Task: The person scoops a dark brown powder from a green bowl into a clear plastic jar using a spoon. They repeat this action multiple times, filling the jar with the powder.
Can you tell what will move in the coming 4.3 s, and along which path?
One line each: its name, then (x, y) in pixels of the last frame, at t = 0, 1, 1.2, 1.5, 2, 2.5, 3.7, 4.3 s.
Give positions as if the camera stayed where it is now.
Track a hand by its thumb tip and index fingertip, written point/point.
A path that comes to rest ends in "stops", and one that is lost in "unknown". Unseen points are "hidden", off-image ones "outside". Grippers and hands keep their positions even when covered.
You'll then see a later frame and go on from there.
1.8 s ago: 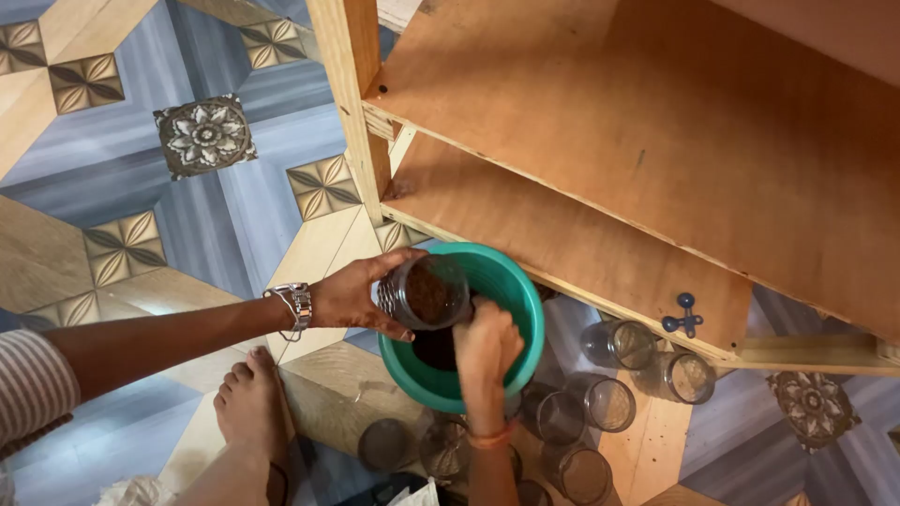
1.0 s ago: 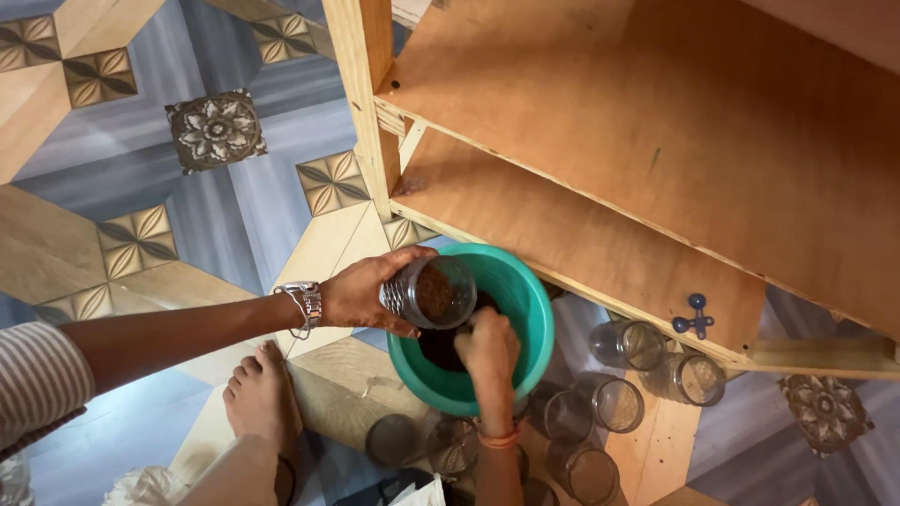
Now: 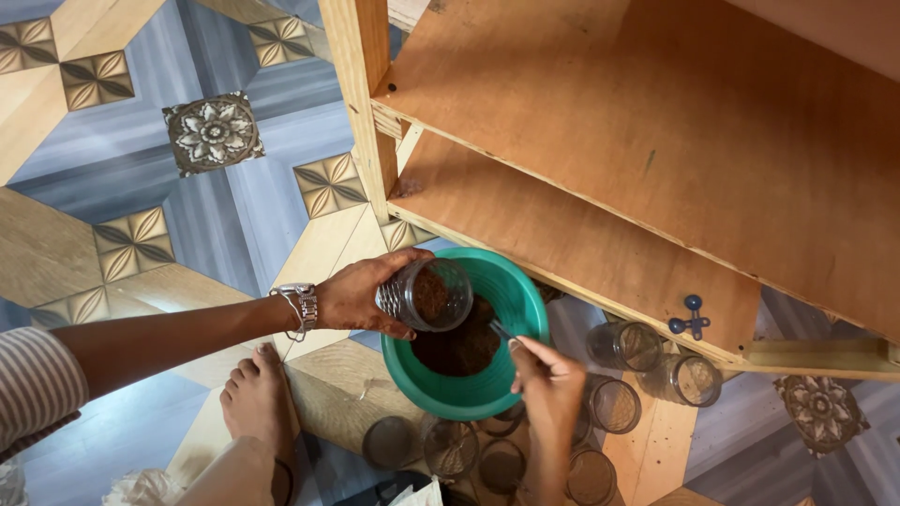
clear quilted plastic jar: (425, 295) (425, 293) (425, 295) (421, 292) (426, 293) (428, 288) (430, 281) (428, 262)
small dark measuring spoon: (496, 330) (471, 321) hidden hidden hidden hidden (515, 307) (464, 314)
left hand: (409, 341)/(434, 260) (407, 337)/(433, 260) (406, 340)/(434, 259) (403, 337)/(428, 258) (402, 340)/(438, 264) (411, 249)/(436, 258) (420, 333)/(431, 247) (417, 315)/(438, 240)
right hand: (514, 344)/(517, 332) (474, 324)/(480, 312) (459, 310)/(473, 312) (453, 346)/(460, 337) (448, 304)/(455, 307) (436, 323)/(432, 322) (524, 337)/(533, 325) (464, 309)/(468, 304)

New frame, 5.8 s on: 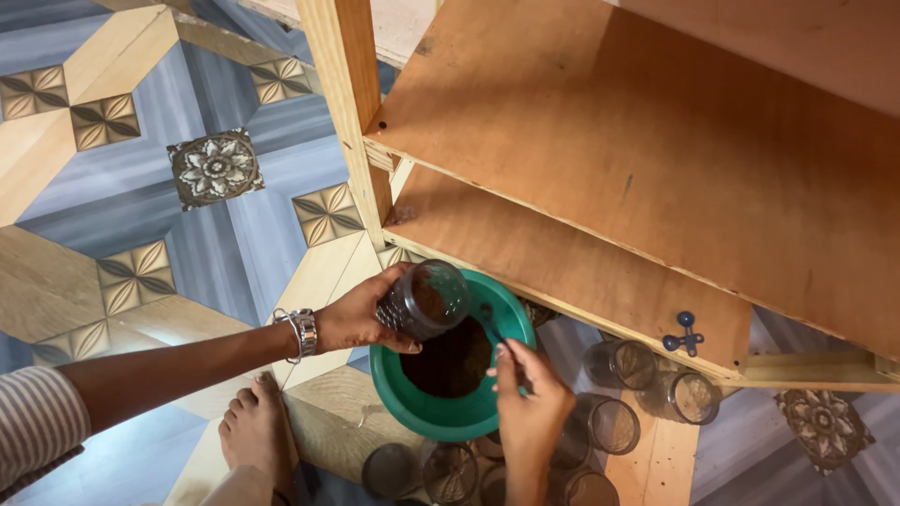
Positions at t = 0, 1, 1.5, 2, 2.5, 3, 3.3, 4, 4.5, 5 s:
clear quilted plastic jar: (423, 299) (440, 308) (434, 300) (438, 309) (446, 320) (452, 331) (441, 315) (435, 318) (447, 328) (450, 329)
small dark measuring spoon: (494, 329) (441, 359) (475, 354) (499, 320) (463, 367) (450, 371) (442, 373) (485, 342) (479, 346) (475, 349)
left hand: (414, 352)/(429, 277) (427, 364)/(453, 281) (423, 355)/(444, 270) (425, 364)/(450, 281) (432, 378)/(463, 294) (434, 387)/(468, 300) (428, 368)/(456, 285) (420, 364)/(447, 284) (429, 379)/(462, 293) (429, 378)/(468, 296)
right hand: (503, 354)/(507, 338) (447, 359)/(443, 358) (506, 365)/(502, 363) (513, 356)/(517, 337) (460, 360)/(457, 357) (445, 380)/(441, 379) (469, 370)/(462, 371) (499, 367)/(508, 347) (471, 358)/(471, 350) (449, 364)/(442, 363)

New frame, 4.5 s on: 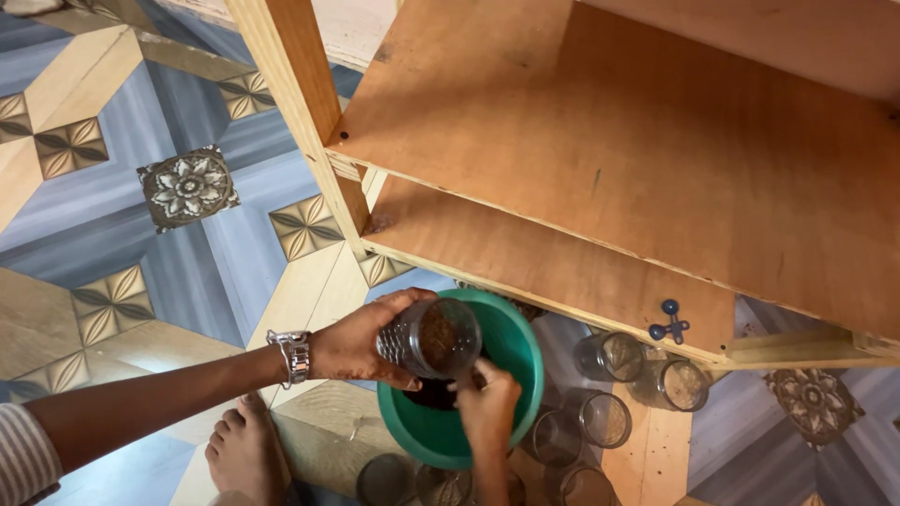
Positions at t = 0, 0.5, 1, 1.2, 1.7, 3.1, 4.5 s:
clear quilted plastic jar: (429, 339) (431, 340) (416, 313) (415, 314) (416, 317) (430, 329) (420, 319)
small dark measuring spoon: (461, 355) (459, 357) (457, 359) (479, 350) (486, 330) (430, 392) (480, 336)
left hand: (413, 390)/(442, 303) (412, 390)/(449, 305) (404, 360)/(427, 281) (401, 361)/(423, 284) (402, 366)/(425, 286) (412, 377)/(441, 291) (402, 360)/(426, 286)
right hand: (460, 366)/(460, 358) (437, 374)/(431, 373) (489, 368)/(483, 365) (507, 364)/(501, 356) (495, 361)/(500, 342) (460, 391)/(452, 390) (501, 362)/(504, 349)

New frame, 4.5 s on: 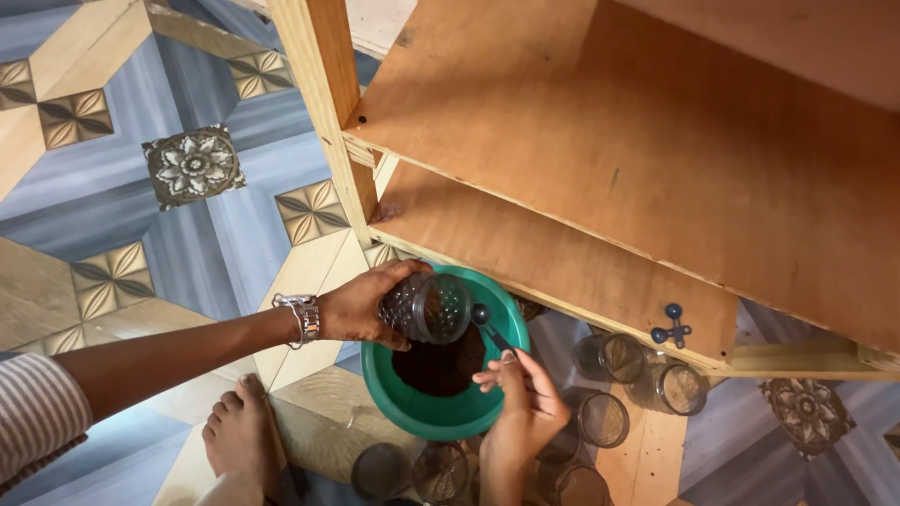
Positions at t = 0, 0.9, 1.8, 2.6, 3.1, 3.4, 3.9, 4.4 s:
clear quilted plastic jar: (425, 308) (437, 309) (430, 310) (427, 312) (428, 309) (442, 294) (508, 313) (564, 348)
small dark measuring spoon: (491, 329) hidden (448, 364) (504, 330) (503, 336) (462, 355) (463, 345) (463, 345)
left hand: (405, 349)/(433, 275) (416, 360)/(451, 280) (407, 354)/(440, 278) (404, 355)/(436, 278) (405, 352)/(437, 276) (420, 334)/(446, 257) (477, 359)/(513, 261) (579, 393)/(541, 307)
right hand: (505, 356)/(508, 343) (437, 388)/(437, 377) (471, 396)/(459, 392) (504, 362)/(510, 351) (502, 367)/(513, 358) (469, 372)/(478, 366) (524, 363)/(521, 345) (531, 350)/(532, 339)

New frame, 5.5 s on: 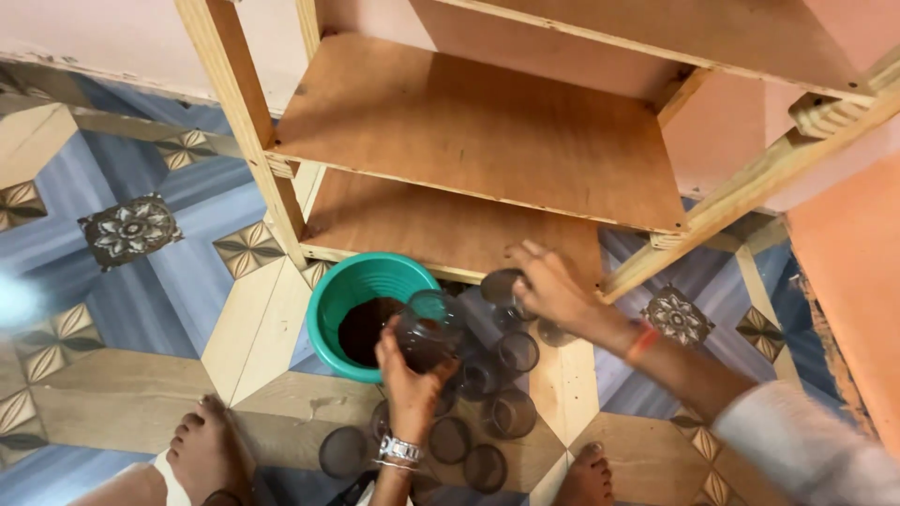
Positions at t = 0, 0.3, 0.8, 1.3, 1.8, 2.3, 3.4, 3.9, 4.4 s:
clear quilted plastic jar: (427, 332) (463, 342) (460, 342) (465, 339) (462, 339) (466, 340) (457, 340) (448, 337) (446, 341)
dark round jar lid: (502, 288) (514, 310) (490, 316) (495, 318) (491, 322) (495, 322) (496, 327) (487, 323) (484, 332)
left hand: (454, 362)/(396, 316) (491, 376)/(434, 322) (484, 370)/(430, 315) (479, 372)/(439, 309) (477, 376)/(437, 305) (476, 381)/(439, 308) (483, 378)/(420, 308) (472, 371)/(417, 314) (458, 361)/(422, 320)
right hand: (517, 279)/(507, 250) (502, 322)/(498, 297) (493, 363)/(510, 329) (494, 359)/(462, 309) (487, 362)/(458, 311) (492, 361)/(463, 317) (495, 356)/(467, 309) (483, 355)/(453, 306) (479, 366)/(449, 313)

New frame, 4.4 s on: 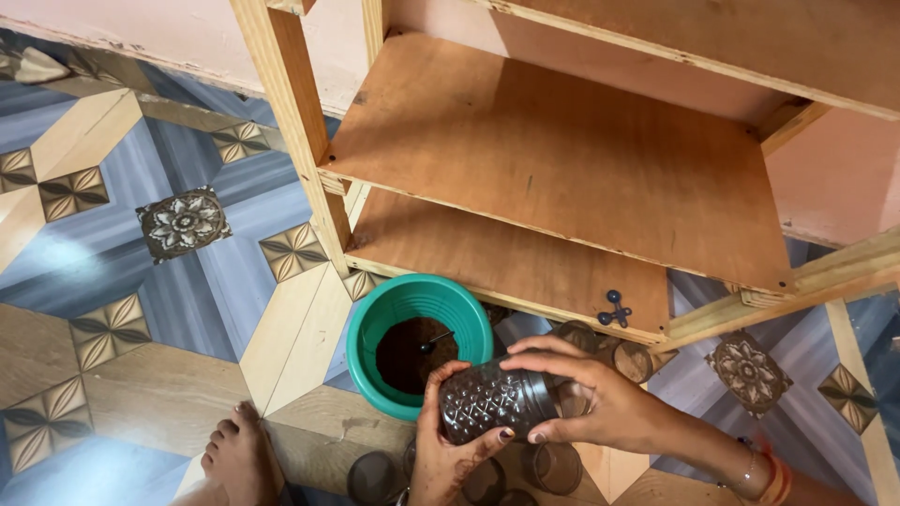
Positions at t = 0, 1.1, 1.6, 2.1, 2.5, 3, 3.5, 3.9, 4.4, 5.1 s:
clear quilted plastic jar: (495, 402) (485, 438) (488, 431) (490, 428) (488, 418) (477, 384) outside outside outside hidden
dark round jar lid: (540, 399) (511, 440) (519, 427) (518, 417) (518, 402) (478, 350) outside outside hidden hidden
left hand: (508, 430)/(468, 367) (450, 397)/(481, 396) (454, 394)/(480, 391) (450, 394)/(469, 388) (453, 399)/(455, 379) (428, 401)/(462, 368) (463, 382)/(488, 382) (458, 381)/(477, 383) (444, 383)/(457, 382) (391, 383)/(400, 368)
right hand: (533, 441)/(502, 371) (529, 472)/(473, 466) (526, 466)/(488, 445) (512, 461)/(496, 413) (501, 443)/(514, 361) (494, 432)/(526, 287) outside outside outside (426, 268)/(403, 245)

